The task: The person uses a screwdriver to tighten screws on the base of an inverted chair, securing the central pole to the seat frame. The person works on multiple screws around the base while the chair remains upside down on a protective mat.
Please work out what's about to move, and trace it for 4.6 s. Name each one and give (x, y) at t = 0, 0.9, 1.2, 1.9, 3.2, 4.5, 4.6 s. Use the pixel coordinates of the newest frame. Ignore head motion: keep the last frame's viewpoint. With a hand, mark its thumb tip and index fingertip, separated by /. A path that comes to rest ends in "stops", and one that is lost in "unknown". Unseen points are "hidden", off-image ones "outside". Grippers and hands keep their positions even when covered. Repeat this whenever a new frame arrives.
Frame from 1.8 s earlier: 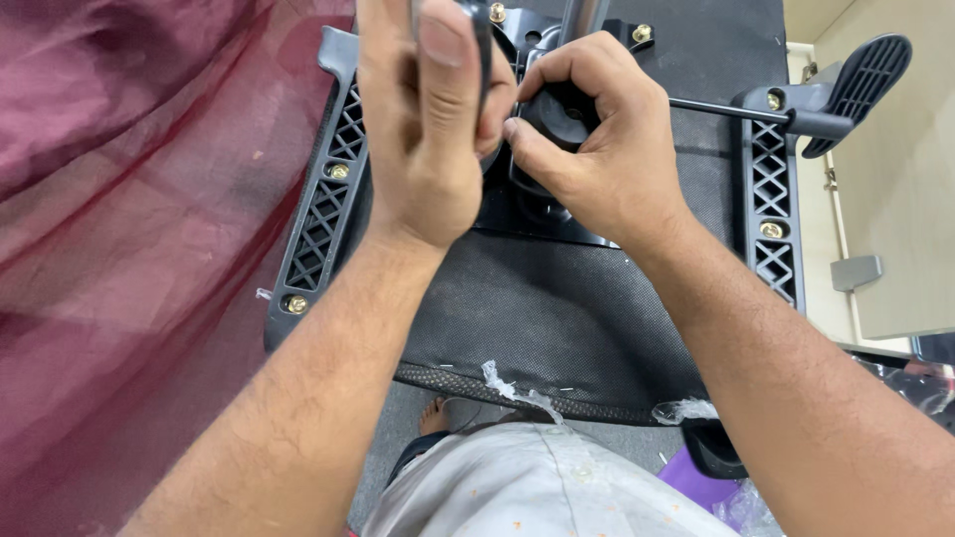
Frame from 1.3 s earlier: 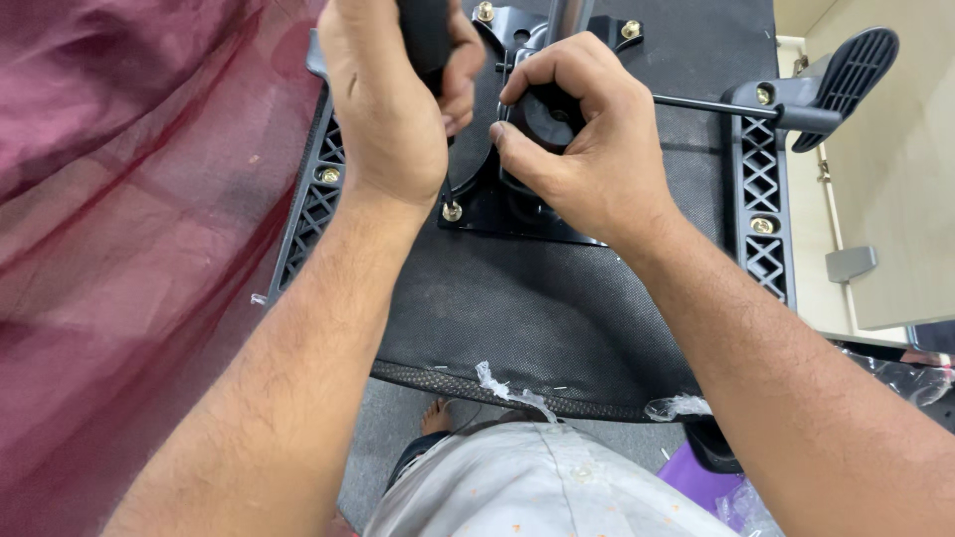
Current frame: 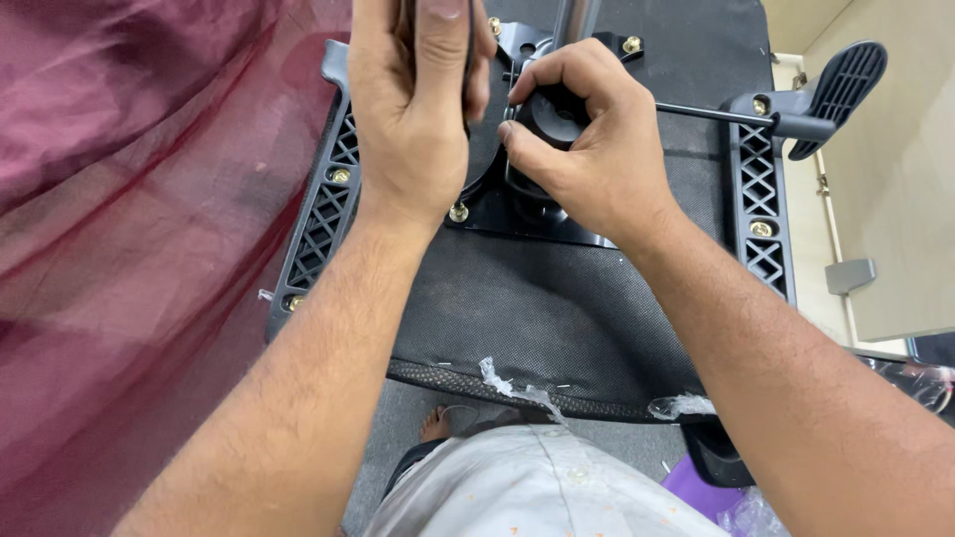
black-handled screwdriver: (460, 60) (440, 76) (448, 86) (433, 62) (465, 49) (475, 40) (463, 41)
left hand: (436, 5)/(461, 27) outside/(454, 76) (428, 41)/(446, 72) outside/(468, 36) (517, 33)/(472, 17) (429, 31)/(479, 59) (398, 35)/(469, 77)

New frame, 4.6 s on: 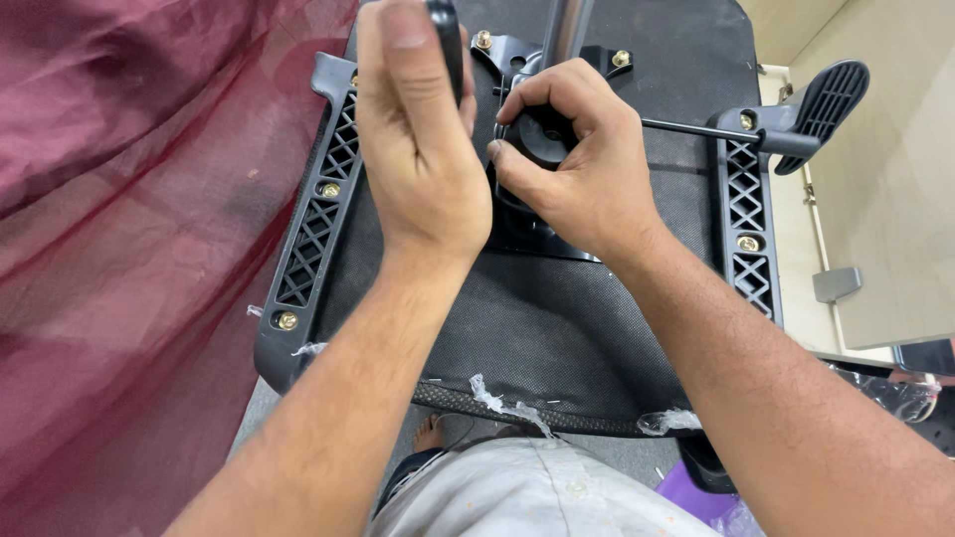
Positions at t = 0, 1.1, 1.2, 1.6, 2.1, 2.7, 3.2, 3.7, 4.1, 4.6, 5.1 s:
black-handled screwdriver: (449, 67) (461, 83) (485, 75) (439, 68) (450, 68) (465, 71) (430, 115) (421, 119) (413, 89) (453, 79) (398, 74)
left hand: (386, 63)/(456, 99) (412, 70)/(485, 85) (435, 85)/(490, 77) (464, 91)/(458, 26) (477, 68)/(494, 53) (420, 52)/(472, 57) (336, 65)/(413, 86) (354, 69)/(407, 78) (366, 59)/(404, 47) (407, 20)/(471, 55) (337, 12)/(418, 49)

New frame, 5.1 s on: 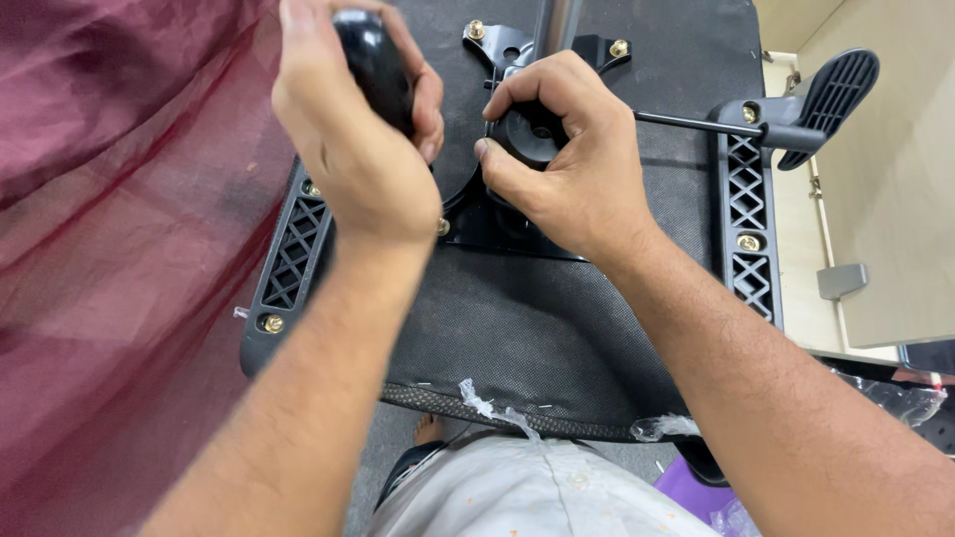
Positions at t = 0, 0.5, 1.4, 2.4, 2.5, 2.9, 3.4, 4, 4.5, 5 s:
black-handled screwdriver: (380, 78) (400, 70) (433, 46) (411, 112) (412, 118) (364, 144) (390, 89) (439, 99) (386, 134) (359, 130)
left hand: (312, 14)/(401, 51) (339, 33)/(420, 64) (441, 87)/(452, 50) (462, 116)/(443, 114) (488, 105)/(450, 130) (456, 128)/(436, 126) (481, 122)/(463, 122) (488, 130)/(470, 131) (437, 125)/(418, 109) (394, 107)/(418, 102)
right hand: (488, 149)/(507, 125) (486, 147)/(504, 120) (491, 154)/(504, 122) (481, 137)/(493, 114) (503, 90)/(486, 64) (344, 195)/(235, 102) (341, 131)/(274, 34) (367, 98)/(407, 18) (307, 136)/(315, 73) (287, 158)/(305, 77)

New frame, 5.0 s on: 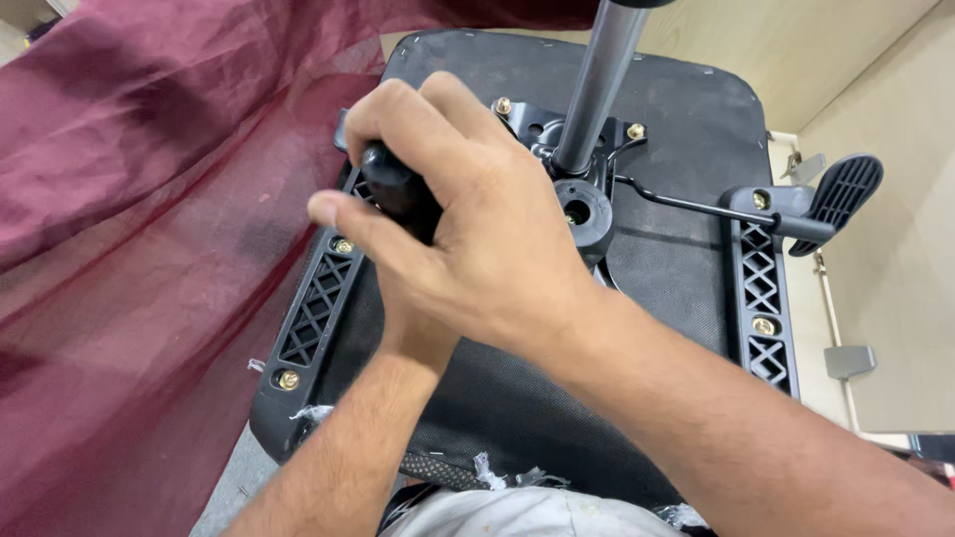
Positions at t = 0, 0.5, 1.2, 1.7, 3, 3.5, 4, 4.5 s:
black-handled screwdriver: (403, 194) (420, 162) (430, 165) (430, 139) (443, 146) (454, 151) (461, 148) (423, 147)
left hand: (437, 176)/(458, 173) (509, 189)/(492, 174) (500, 185)/(469, 159) (506, 177)/(502, 193) (506, 193)/(519, 189) (506, 200)/(511, 183) (514, 208)/(510, 197) (488, 191)/(470, 228)
right hand: (345, 221)/(369, 152) (379, 194)/(364, 116) (368, 180)/(398, 115) (400, 171)/(403, 110) (421, 187)/(397, 80) (409, 187)/(437, 91) (408, 172)/(429, 94) (405, 180)/(374, 107)

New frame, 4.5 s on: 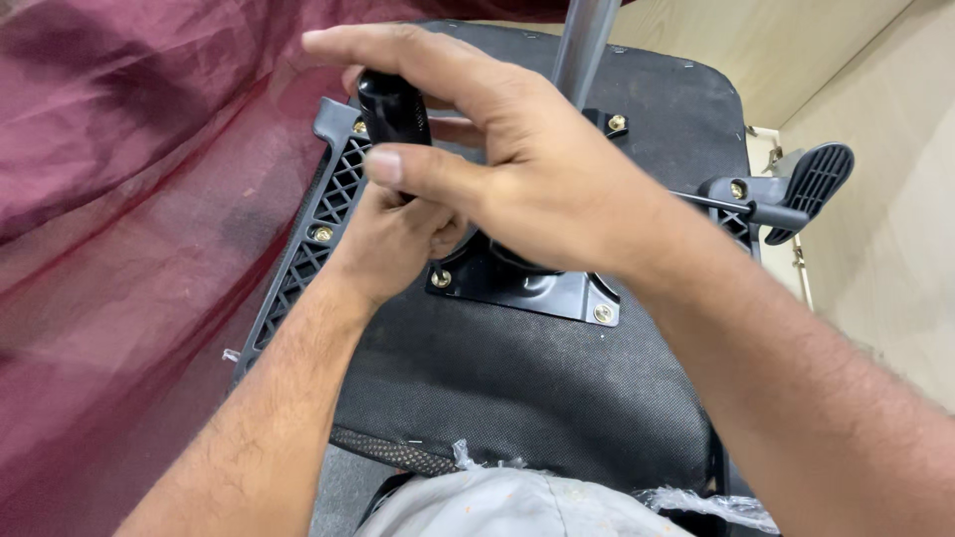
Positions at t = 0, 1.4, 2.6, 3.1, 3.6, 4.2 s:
black-handled screwdriver: (400, 134) (431, 134) (439, 131) (407, 156) (428, 133) (425, 138)
left hand: (467, 179)/(450, 216) (487, 187)/(480, 181) (495, 185)/(476, 194) (480, 164)/(459, 180) (484, 156)/(474, 166) (485, 169)/(471, 203)
right hand: (376, 164)/(341, 89) (415, 145)/(386, 63) (392, 140)/(381, 82) (403, 148)/(340, 92) (418, 131)/(394, 81) (393, 135)/(382, 99)

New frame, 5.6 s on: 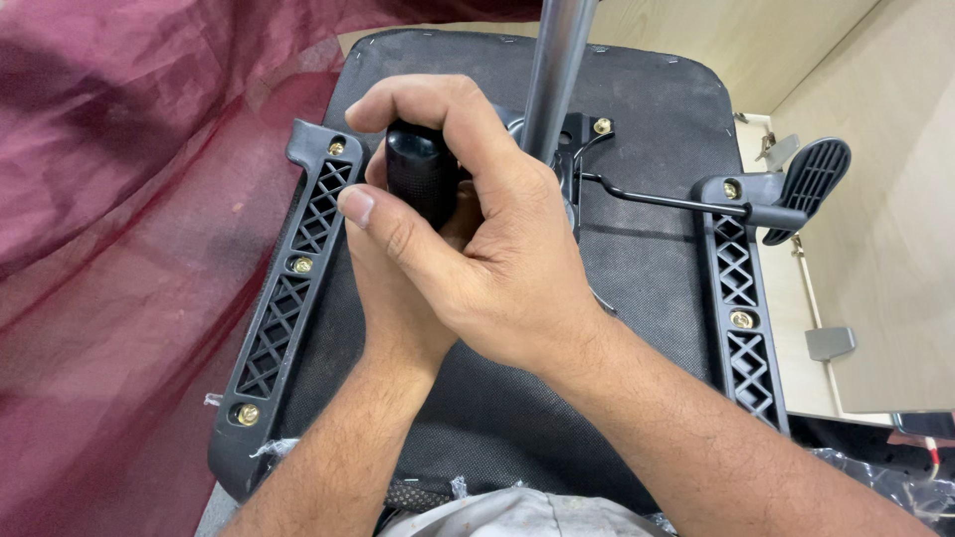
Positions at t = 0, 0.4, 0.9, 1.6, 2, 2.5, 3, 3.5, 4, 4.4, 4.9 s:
black-handled screwdriver: (422, 179) (424, 165) (422, 153) (406, 156) (401, 162) (400, 166) (388, 178) (377, 172) (386, 164) (374, 176) (392, 180)
left hand: (489, 192)/(456, 178) (489, 190)/(459, 179) (481, 185)/(470, 201) (475, 185)/(469, 195) (472, 188)/(472, 203) (471, 187)/(452, 187) (461, 192)/(451, 202) (458, 194)/(447, 195) (471, 218)/(456, 190) (457, 229)/(459, 186) (458, 236)/(457, 202)
right hand: (350, 201)/(373, 136) (364, 207)/(400, 68) (384, 169)/(367, 119) (361, 187)/(354, 147) (357, 193)/(352, 162) (376, 206)/(344, 140) (356, 213)/(333, 158) (336, 213)/(310, 152) (280, 238)/(329, 243) (275, 201)/(351, 219) (288, 219)/(371, 237)

